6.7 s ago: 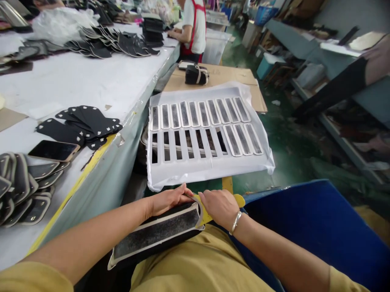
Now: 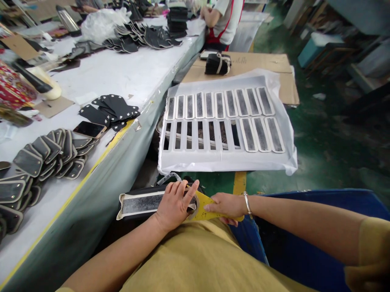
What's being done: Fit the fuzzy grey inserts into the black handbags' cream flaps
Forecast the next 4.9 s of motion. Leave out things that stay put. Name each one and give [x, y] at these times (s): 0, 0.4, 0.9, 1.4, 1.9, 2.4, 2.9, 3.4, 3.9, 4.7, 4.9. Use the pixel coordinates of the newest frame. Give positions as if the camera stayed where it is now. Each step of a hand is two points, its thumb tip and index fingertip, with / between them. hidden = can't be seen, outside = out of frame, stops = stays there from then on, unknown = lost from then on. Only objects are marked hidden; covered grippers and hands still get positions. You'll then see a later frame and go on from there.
yellow forked plastic scraper: [212, 208] [210, 207] [210, 207] [210, 206] [210, 208] [209, 204] [225, 194] [213, 182] [212, 190] [220, 184] [212, 177]
left hand: [190, 204]/[197, 181] [192, 221]/[198, 187] [194, 217]/[195, 184] [194, 217]/[194, 182] [196, 219]/[195, 182] [197, 213]/[193, 180] [190, 210]/[188, 181] [189, 210]/[190, 185] [186, 209]/[190, 186] [188, 211]/[188, 184] [190, 210]/[190, 187]
right hand: [203, 209]/[219, 218] [203, 208]/[216, 217] [200, 206]/[214, 215] [202, 205]/[215, 217] [202, 205]/[211, 218] [198, 202]/[210, 212] [215, 196]/[216, 201] [205, 176]/[204, 183] [201, 182]/[197, 190] [205, 175]/[203, 182] [205, 169]/[203, 174]

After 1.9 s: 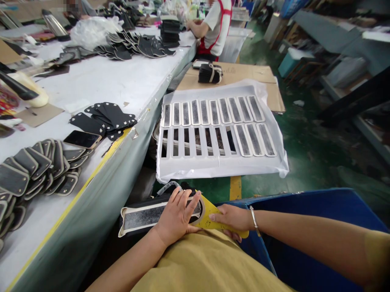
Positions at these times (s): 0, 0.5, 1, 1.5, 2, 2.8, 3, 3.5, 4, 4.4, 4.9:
yellow forked plastic scraper: [216, 218] [214, 214] [233, 205] [219, 193] [220, 202] [227, 195] [218, 188] [214, 185] [207, 187] [201, 181] [175, 199]
black handbag with cream flaps and grey insert: [161, 217] [160, 215] [159, 221] [159, 220] [160, 223] [159, 222] [158, 222] [158, 222] [157, 221] [155, 219] [152, 229]
left hand: [203, 230]/[200, 193] [203, 225]/[198, 191] [196, 222]/[192, 191] [196, 221]/[194, 195] [192, 221]/[194, 196] [194, 223]/[192, 195] [197, 222]/[194, 197] [197, 222]/[194, 198] [197, 223]/[195, 198] [198, 225]/[193, 197] [96, 226]/[108, 204]
right hand: [208, 216]/[218, 228] [204, 213]/[216, 222] [224, 207]/[224, 212] [211, 187]/[209, 193] [209, 194]/[204, 201] [213, 188]/[210, 193] [210, 180]/[208, 184] [204, 178]/[202, 183] [198, 185]/[197, 189] [192, 181]/[192, 183] [164, 199]/[172, 200]

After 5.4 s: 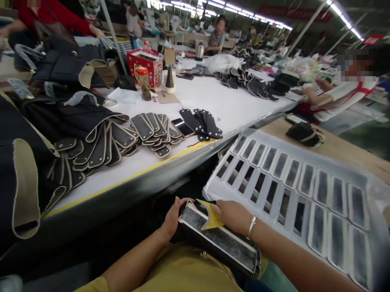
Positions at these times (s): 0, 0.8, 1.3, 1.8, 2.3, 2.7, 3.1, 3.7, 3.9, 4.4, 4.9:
yellow forked plastic scraper: [216, 217] [199, 199] [202, 203] [218, 216] [215, 197] [207, 184] [213, 205] [222, 243] [226, 258] [190, 257] [212, 276]
black handbag with cream flaps and grey insert: [219, 239] [218, 235] [221, 234] [222, 238] [213, 233] [206, 230] [205, 230] [213, 239] [213, 236] [215, 239] [223, 246]
left hand: [178, 197]/[193, 199] [173, 190]/[190, 198] [182, 198]/[189, 199] [188, 197]/[195, 198] [193, 209]/[197, 211] [185, 205]/[194, 199] [182, 206]/[190, 197] [169, 197]/[182, 194] [173, 197]/[186, 194] [167, 194]/[186, 192] [179, 209]/[196, 209]
right hand: [213, 204]/[219, 212] [188, 194]/[195, 195] [191, 199]/[196, 198] [207, 202]/[212, 206] [205, 188]/[200, 189] [202, 174]/[196, 178] unknown

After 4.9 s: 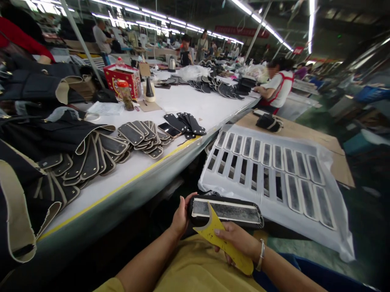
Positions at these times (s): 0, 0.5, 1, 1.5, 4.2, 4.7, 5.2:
yellow forked plastic scraper: [222, 240] [208, 241] [202, 239] [193, 236] hidden hidden [211, 222]
black handbag with cream flaps and grey insert: [225, 214] [225, 214] [227, 214] [228, 215] [237, 214] [234, 214] [231, 214]
left hand: [183, 195]/[197, 193] [181, 201]/[190, 198] [178, 201]/[192, 194] [183, 197]/[195, 194] [200, 209]/[196, 194] unknown
right hand: [212, 230]/[210, 235] [202, 231]/[201, 238] [197, 227]/[193, 234] [192, 225]/[186, 236] unknown

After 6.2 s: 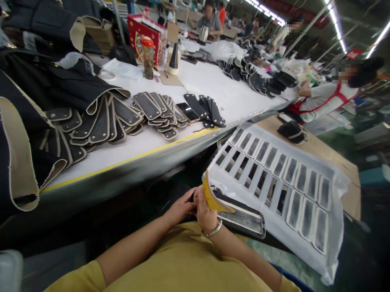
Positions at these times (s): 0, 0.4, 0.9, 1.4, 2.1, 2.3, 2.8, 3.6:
yellow forked plastic scraper: [210, 200] [225, 189] [215, 189] [226, 178] [228, 174] [235, 176] [313, 232] [274, 235]
left hand: [195, 208]/[198, 189] [193, 212]/[197, 190] [195, 208]/[196, 191] [200, 207]/[198, 190] [199, 200]/[198, 190] [202, 190]/[203, 193] [207, 209]/[205, 191] [235, 232]/[240, 206]
right hand: [199, 190]/[196, 198] [209, 182]/[206, 195] [208, 179]/[207, 192] [208, 173]/[207, 185] [216, 169]/[216, 179] [227, 168]/[227, 179] [309, 217]/[295, 220] [269, 224]/[263, 228]

